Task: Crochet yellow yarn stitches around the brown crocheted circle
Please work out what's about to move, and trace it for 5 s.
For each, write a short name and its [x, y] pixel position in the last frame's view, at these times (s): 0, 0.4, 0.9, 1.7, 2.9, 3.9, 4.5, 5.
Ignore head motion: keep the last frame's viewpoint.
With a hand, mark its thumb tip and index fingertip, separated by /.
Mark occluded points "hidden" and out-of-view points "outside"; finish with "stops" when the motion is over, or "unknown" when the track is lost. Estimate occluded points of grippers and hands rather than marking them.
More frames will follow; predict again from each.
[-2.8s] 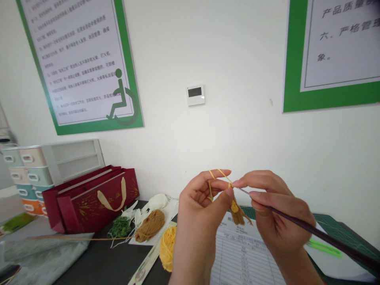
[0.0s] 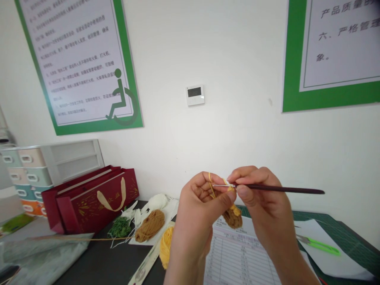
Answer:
crochet hook with dark handle: [268, 188] [269, 174] [305, 186] [306, 235] [272, 173] [286, 177] [266, 175] [276, 173]
brown crocheted circle with yellow stitches: [233, 215] [233, 214] [230, 213] [232, 216] [229, 217] [233, 225] [233, 209] [228, 210]
yellow working yarn strand: [211, 183] [218, 173] [220, 175] [217, 175] [217, 176] [221, 176] stops
left hand: [238, 188]/[226, 188] [244, 189]/[219, 159] [242, 193]/[222, 165] [239, 189]/[219, 165] [243, 196]/[221, 161] [244, 208]/[233, 169] [246, 191]/[229, 166] [235, 190]/[227, 168]
right hand: [238, 185]/[241, 186] [255, 176]/[252, 179] [260, 188]/[259, 189] [248, 206]/[245, 204] [260, 173]/[253, 183] [275, 180]/[267, 183] [251, 177]/[248, 178] [261, 177]/[256, 176]

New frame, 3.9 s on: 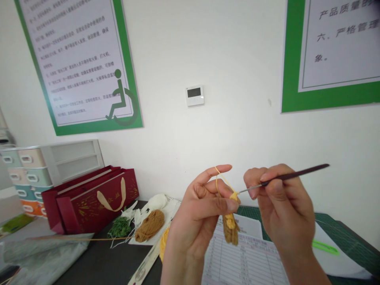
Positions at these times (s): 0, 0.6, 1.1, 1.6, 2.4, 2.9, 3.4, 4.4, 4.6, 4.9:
crochet hook with dark handle: [283, 177] [264, 175] [274, 173] [302, 186] [274, 213] [305, 204] [243, 176] [273, 189] [282, 178] [257, 176]
brown crocheted circle with yellow stitches: [231, 224] [232, 209] [227, 209] [226, 209] [231, 204] [220, 195] [224, 195] [240, 215] [237, 213] [233, 212]
yellow working yarn strand: [220, 176] [220, 172] [220, 174] [219, 175] [218, 173] [215, 169] [216, 171] [222, 176] [216, 174] [222, 181]
left hand: [242, 207]/[232, 169] [244, 190]/[227, 166] [234, 190]/[225, 169] [232, 188]/[222, 169] [243, 191]/[225, 166] [236, 182]/[215, 158] [241, 186]/[224, 162] [248, 201]/[231, 165] [244, 203]/[228, 164] [240, 200]/[235, 177]
right hand: [272, 180]/[265, 182] [249, 177]/[247, 178] [259, 177]/[254, 176] [255, 186]/[252, 189] [238, 196]/[242, 198] [250, 190]/[247, 189] [242, 170]/[237, 187] [250, 190]/[246, 191] [264, 183]/[260, 184] [252, 173]/[246, 185]

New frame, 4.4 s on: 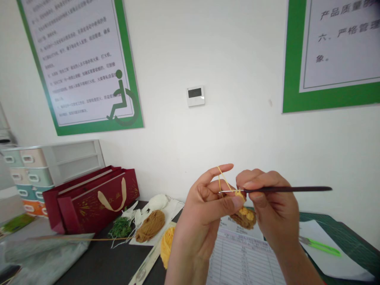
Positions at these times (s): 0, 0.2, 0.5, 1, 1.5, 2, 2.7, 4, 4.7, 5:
crochet hook with dark handle: [275, 189] [284, 178] [259, 176] [265, 177] [284, 176] [303, 215] [266, 231] [293, 203] [273, 185] [266, 175]
brown crocheted circle with yellow stitches: [242, 215] [239, 213] [235, 212] [224, 202] [222, 201] [217, 197] [224, 196] [238, 217] [225, 206] [225, 205]
left hand: [250, 201]/[232, 165] [246, 204]/[229, 164] [242, 201]/[237, 177] [241, 193]/[229, 169] [241, 198]/[229, 174] [236, 192]/[227, 172] [245, 189]/[229, 168] [248, 201]/[238, 169] [244, 195]/[233, 170] [243, 199]/[233, 173]
right hand: [252, 190]/[248, 191] [266, 183]/[262, 184] [254, 173]/[248, 185] [247, 180]/[246, 180] [259, 181]/[257, 181] [246, 197]/[244, 201] [239, 195]/[236, 203] [255, 195]/[257, 195] [245, 185]/[243, 187] [255, 178]/[250, 179]

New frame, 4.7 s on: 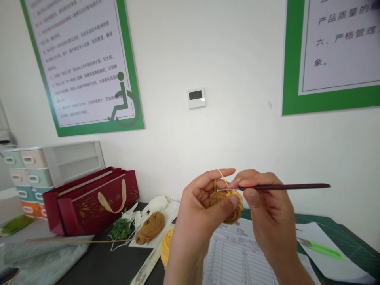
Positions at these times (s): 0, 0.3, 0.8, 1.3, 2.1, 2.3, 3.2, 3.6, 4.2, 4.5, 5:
crochet hook with dark handle: [273, 187] [266, 178] [292, 179] [314, 223] [300, 244] [314, 235] [297, 231] [296, 232] [300, 180] [263, 179] [285, 202]
brown crocheted circle with yellow stitches: [227, 207] [227, 207] [226, 210] [226, 209] [233, 206] [237, 205] [250, 216] [244, 213] [233, 210] [237, 208] [236, 211]
yellow working yarn strand: [223, 177] [223, 178] [224, 181] [224, 181] [228, 177] [231, 174] [233, 174] [232, 175] [230, 181] [230, 177] [224, 177]
left hand: [245, 197]/[234, 172] [245, 201]/[234, 176] [247, 208]/[234, 180] [244, 203]/[232, 179] [255, 201]/[238, 173] [256, 197]/[238, 165] [261, 205]/[241, 171] [260, 203]/[242, 169] [243, 201]/[240, 177] [255, 206]/[241, 173] [239, 184]/[234, 169]
right hand: [246, 187]/[244, 189] [256, 180]/[251, 181] [267, 185]/[262, 185] [253, 204]/[254, 205] [257, 207]/[254, 216] [259, 203]/[259, 202] [259, 201]/[263, 211] [256, 204]/[259, 206] [279, 179]/[271, 186] [254, 172]/[253, 191] [250, 190]/[252, 196]

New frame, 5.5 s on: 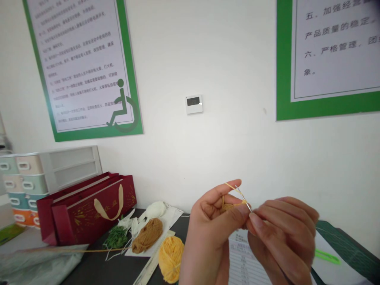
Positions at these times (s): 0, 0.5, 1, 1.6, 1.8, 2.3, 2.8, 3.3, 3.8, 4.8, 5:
crochet hook with dark handle: [261, 226] [293, 194] [270, 197] [282, 192] [282, 188] [292, 188] [295, 189] [279, 181] [287, 182] [311, 224] [311, 237]
brown crocheted circle with yellow stitches: [232, 211] [235, 224] [227, 208] [228, 200] [236, 199] [237, 207] [242, 213] [242, 215] [239, 214] [235, 209] [236, 207]
yellow working yarn strand: [233, 188] [228, 191] [224, 185] [227, 180] [233, 180] [231, 183] [230, 184] [231, 186] [229, 188] stops
left hand: [252, 205]/[239, 181] [246, 214]/[239, 182] [247, 201]/[237, 178] [235, 195]/[235, 178] [237, 193]/[242, 177] [251, 206]/[239, 181] [250, 214]/[239, 183] [251, 215]/[239, 185] [248, 216]/[236, 185] [250, 210]/[236, 185] [250, 210]/[235, 183]
right hand: [246, 211]/[245, 227] [277, 195]/[270, 196] [240, 195]/[242, 197] [245, 187]/[245, 187] [248, 186]/[248, 188] [253, 186]/[252, 186] [255, 190]/[255, 189] [266, 180]/[261, 185] [272, 187]/[267, 188] [262, 211]/[264, 211] [257, 217]/[259, 215]

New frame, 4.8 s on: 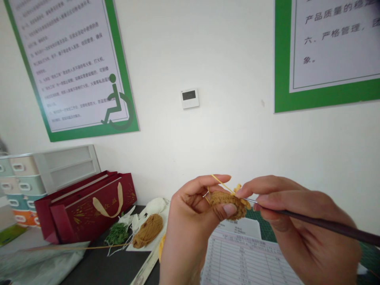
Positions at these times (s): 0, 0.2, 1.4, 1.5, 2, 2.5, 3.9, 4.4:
crochet hook with dark handle: [308, 219] [308, 233] [303, 209] [303, 211] [291, 243] [298, 217] [300, 220] [293, 227]
left hand: [243, 205]/[228, 179] [243, 205]/[228, 177] [242, 205]/[227, 179] [242, 203]/[227, 178] [249, 208]/[230, 178] [248, 202]/[227, 170] [248, 199]/[231, 173] [244, 196]/[224, 171]
right hand: [256, 206]/[257, 207] [251, 213]/[251, 211] [262, 203]/[266, 198] [260, 204]/[264, 199] [246, 206]/[244, 210] [245, 198]/[252, 200] [242, 197]/[245, 205] [247, 199]/[256, 200]

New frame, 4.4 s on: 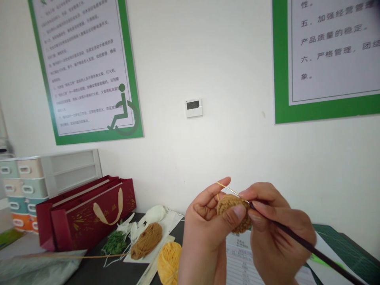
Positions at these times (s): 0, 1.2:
crochet hook with dark handle: [294, 236] [264, 194]
brown crocheted circle with yellow stitches: [234, 212] [220, 208]
left hand: [249, 205]/[229, 181] [233, 204]/[224, 178]
right hand: [251, 209]/[260, 210] [246, 186]/[247, 202]

